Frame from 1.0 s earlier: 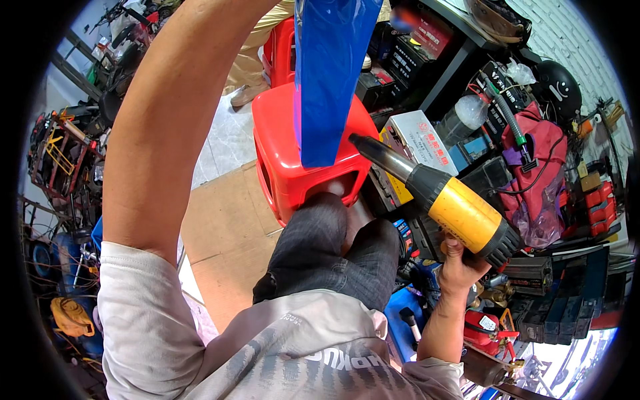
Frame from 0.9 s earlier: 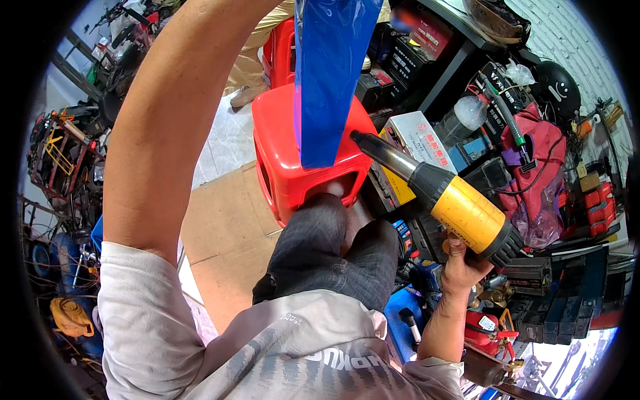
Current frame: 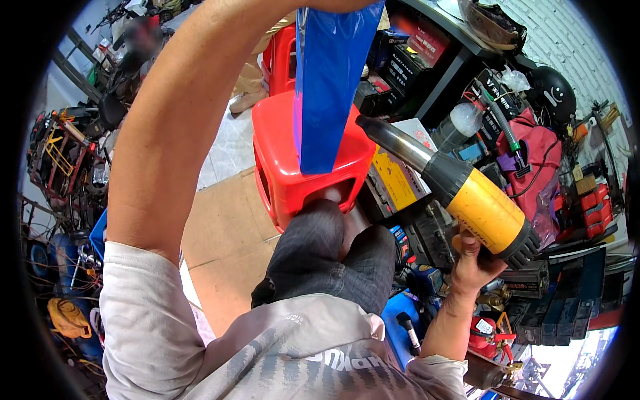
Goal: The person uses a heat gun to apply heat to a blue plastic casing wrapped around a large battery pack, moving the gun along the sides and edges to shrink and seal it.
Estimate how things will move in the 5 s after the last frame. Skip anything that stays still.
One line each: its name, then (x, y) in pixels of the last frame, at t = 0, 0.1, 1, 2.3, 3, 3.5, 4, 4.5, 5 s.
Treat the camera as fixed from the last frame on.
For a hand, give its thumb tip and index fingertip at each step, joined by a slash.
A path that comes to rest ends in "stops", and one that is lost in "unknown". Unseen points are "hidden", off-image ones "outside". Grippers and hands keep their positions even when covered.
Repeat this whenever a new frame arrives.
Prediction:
yellow and black heat gun: (465, 194) (464, 192) (488, 176) (534, 141) (536, 141) (437, 201) (445, 224) (420, 214) (401, 221)
blue shrink-wrapped battery pack: (329, 82) (325, 81) (331, 81) (332, 70) (332, 68) (330, 68) (348, 69) (345, 76) (337, 81)
left hand: outside outside outside outside outside (388, 9)/outside (417, 6)/outside (433, 10)/outside (423, 9)/outside
right hand: (466, 230)/(495, 214) (467, 230)/(497, 213) (493, 222)/(520, 204) (537, 198)/(564, 175) (544, 200)/(566, 176) (444, 239)/(478, 219) (441, 258)/(467, 243) (418, 239)/(430, 228) (402, 248)/(412, 238)

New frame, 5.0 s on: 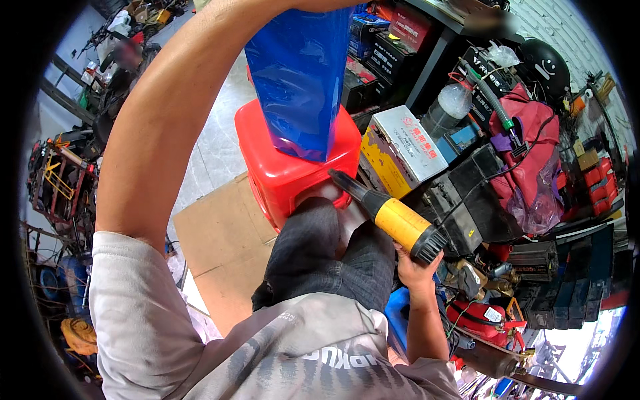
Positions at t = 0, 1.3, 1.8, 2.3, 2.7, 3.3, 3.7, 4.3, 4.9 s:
yellow and black heat gun: (392, 214) (394, 211) (399, 209) (411, 204) (406, 206) (586, 270) (488, 233) (417, 219) (428, 204)
blue shrink-wrapped battery pack: (300, 78) (300, 78) (299, 78) (299, 77) (298, 77) (303, 73) (304, 61) (305, 63) (293, 67)
right hand: (395, 241)/(405, 230) (396, 240)/(409, 226) (401, 240)/(415, 225) (410, 238)/(420, 226) (407, 241)/(418, 228) (560, 299)/(562, 272) (469, 263)/(485, 248) (417, 250)/(426, 240) (428, 245)/(437, 226)

